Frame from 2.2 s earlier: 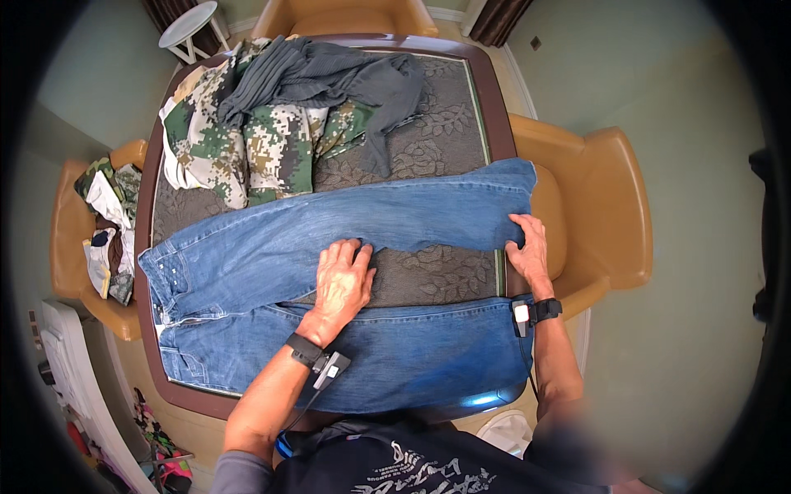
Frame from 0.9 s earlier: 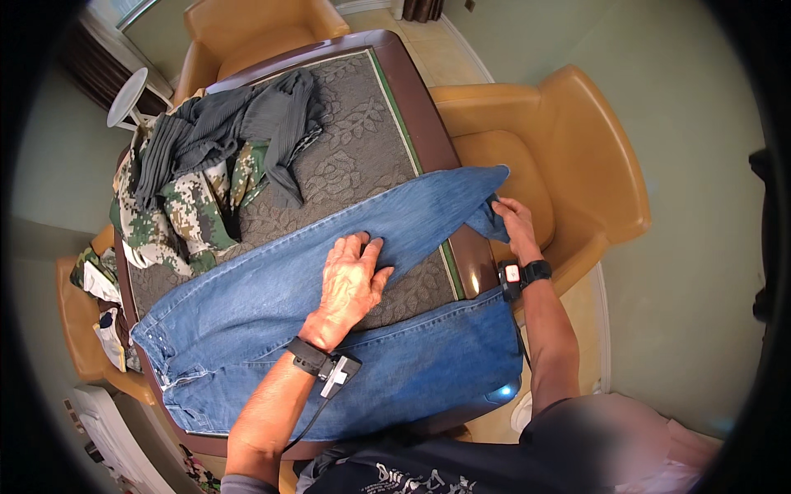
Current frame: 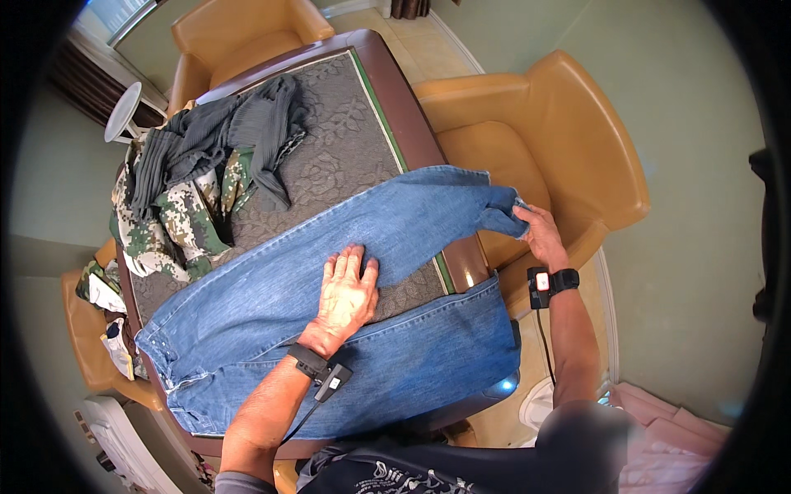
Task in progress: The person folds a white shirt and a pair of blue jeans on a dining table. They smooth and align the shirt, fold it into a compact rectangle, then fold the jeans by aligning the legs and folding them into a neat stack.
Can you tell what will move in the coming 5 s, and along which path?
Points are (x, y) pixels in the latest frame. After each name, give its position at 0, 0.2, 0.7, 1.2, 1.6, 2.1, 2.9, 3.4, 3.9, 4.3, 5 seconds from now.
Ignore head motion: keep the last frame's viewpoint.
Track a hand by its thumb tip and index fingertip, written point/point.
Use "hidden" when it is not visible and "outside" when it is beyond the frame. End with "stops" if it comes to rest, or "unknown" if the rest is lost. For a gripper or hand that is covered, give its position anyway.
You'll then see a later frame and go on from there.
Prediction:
blue jeans: (309, 290) (329, 272) (307, 304) (282, 321) (289, 324) (279, 333) (235, 333) (226, 363) (294, 370) (303, 368) (337, 361)
left hand: (373, 289)/(371, 261) (347, 264)/(344, 261) (353, 308)/(348, 277) (317, 328)/(297, 306) (282, 342)/(260, 325) (180, 325)/(170, 304) (145, 321)/(139, 321) (138, 351)/(132, 351) (207, 422)/(203, 416) (278, 421)/(264, 406) (263, 425)/(266, 422)
right hand: (517, 206)/(514, 204) (555, 189)/(552, 182) (529, 227)/(532, 225) (493, 233)/(487, 235) (522, 204)/(523, 196) (402, 187)/(386, 165) (424, 129)/(421, 125) (470, 160)/(474, 156) (502, 346)/(501, 340) (508, 315)/(518, 302) (532, 331)/(534, 329)

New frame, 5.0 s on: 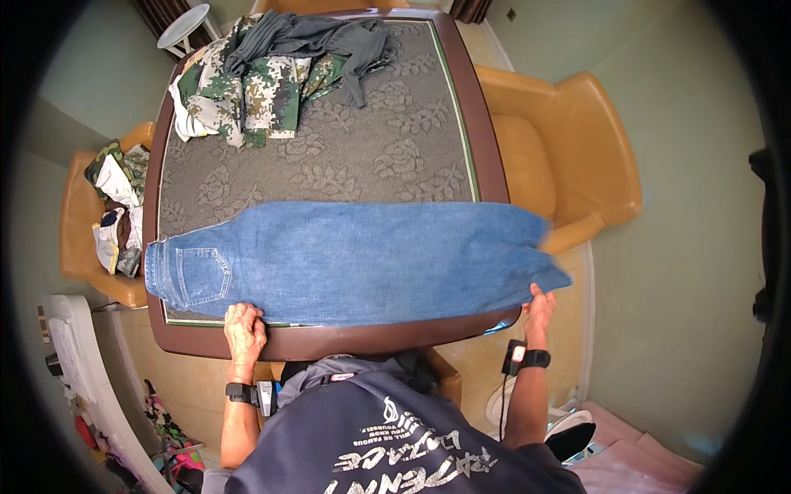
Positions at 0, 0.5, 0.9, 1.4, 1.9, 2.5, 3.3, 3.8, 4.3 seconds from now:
blue jeans: (352, 262) (330, 261) (294, 268) (257, 266) (247, 268) (263, 268) (277, 274) stops
left hand: (251, 322)/(256, 317) (243, 309)/(240, 301) (198, 287)/(186, 271) (172, 278)/(173, 278) (179, 284)/(177, 283) (185, 294)/(180, 289) (268, 231)/(275, 219) (266, 216)/(270, 211) (227, 222)/(224, 211)
right hand: (530, 283)/(531, 284) (541, 294)/(542, 295) (509, 287)/(511, 284) (269, 256)/(270, 240) (213, 304)/(207, 286) (260, 229)/(265, 215) (307, 248)/(301, 242) (301, 222)/(298, 216) (280, 239)/(283, 221)

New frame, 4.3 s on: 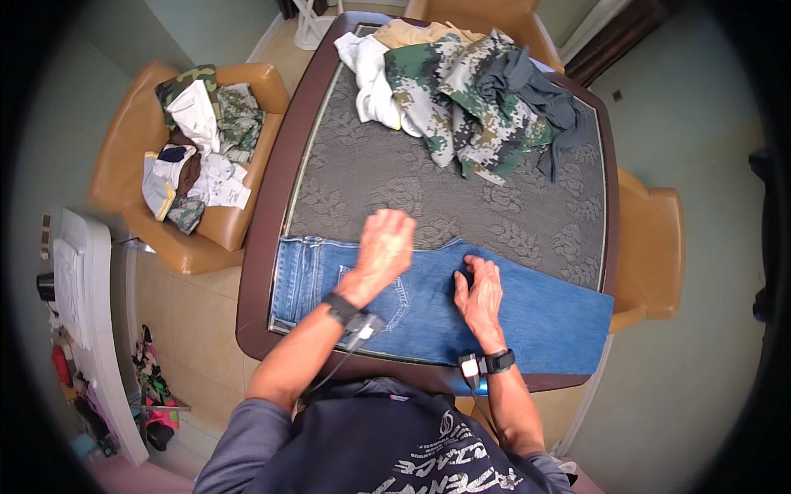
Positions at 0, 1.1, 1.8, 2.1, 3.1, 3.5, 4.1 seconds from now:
blue jeans: (439, 306) (521, 330) (520, 313) (515, 318) (532, 307) (465, 299) (506, 308)
left hand: (404, 239)/(407, 227) (479, 372)/(483, 358) (427, 302)/(410, 278) (424, 305)/(413, 295) (431, 320)/(426, 320) (313, 312)/(297, 299) (453, 318)/(454, 298)
right hand: (456, 275)/(466, 260) (491, 284)/(470, 273) (524, 313)/(534, 296) (533, 328)/(552, 306) (489, 322)/(489, 301) (537, 319)/(539, 310) (585, 322)/(603, 310)

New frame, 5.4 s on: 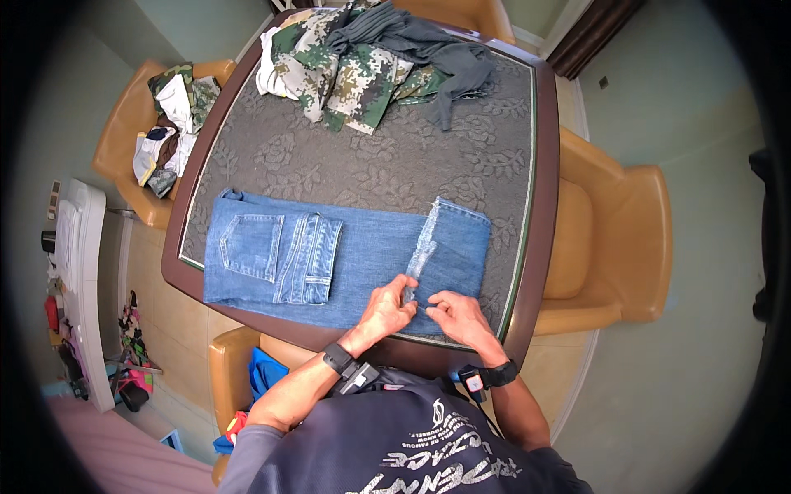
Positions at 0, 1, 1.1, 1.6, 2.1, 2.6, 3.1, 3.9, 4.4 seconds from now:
blue jeans: (349, 263) (344, 265) (339, 264) (294, 258) (313, 254) (321, 259) (251, 250) (258, 247) (263, 251)
left hand: (416, 306)/(412, 286) (237, 284)/(209, 273) (234, 284)/(207, 272) (330, 296)/(319, 270) (369, 310)/(373, 272) (396, 318)/(410, 284) (309, 301)/(300, 241) (233, 266)/(225, 244) (243, 265)/(227, 238)
right hand: (433, 309)/(436, 298) (468, 271)/(484, 262) (465, 271)/(480, 265) (379, 258)/(397, 252) (420, 262)/(432, 256) (421, 264)/(438, 260) (289, 236)/(310, 232) (251, 253)/(256, 230) (281, 233)/(293, 209)

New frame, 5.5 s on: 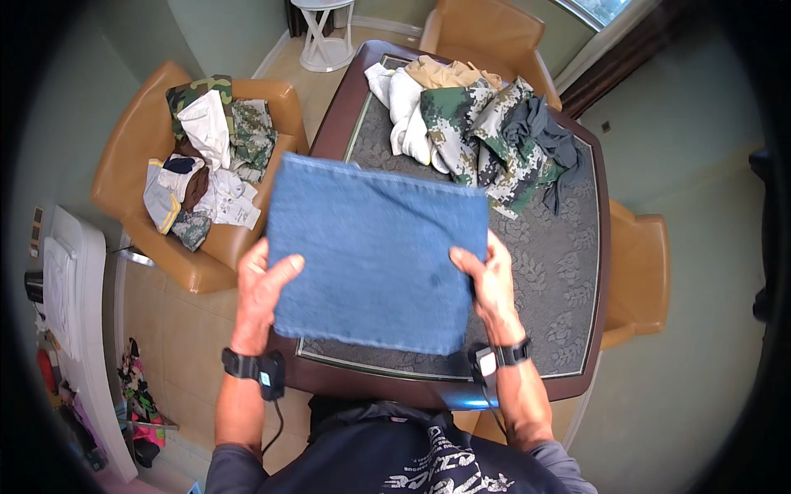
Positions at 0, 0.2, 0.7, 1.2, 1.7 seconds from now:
blue jeans: (374, 256) (347, 202) (355, 202) (365, 203) (365, 203)
green camouflage garment: (480, 142) (480, 142) (477, 135) (494, 215) (501, 220)
left hand: (299, 261)/(299, 239) (290, 221)/(277, 197) (288, 237)/(272, 212) (465, 321)/(464, 308) (431, 367)/(425, 366)
right hand: (452, 253)/(457, 230) (433, 197)/(442, 189) (491, 172)/(495, 174) (429, 394)/(444, 392) (515, 294)/(510, 291)

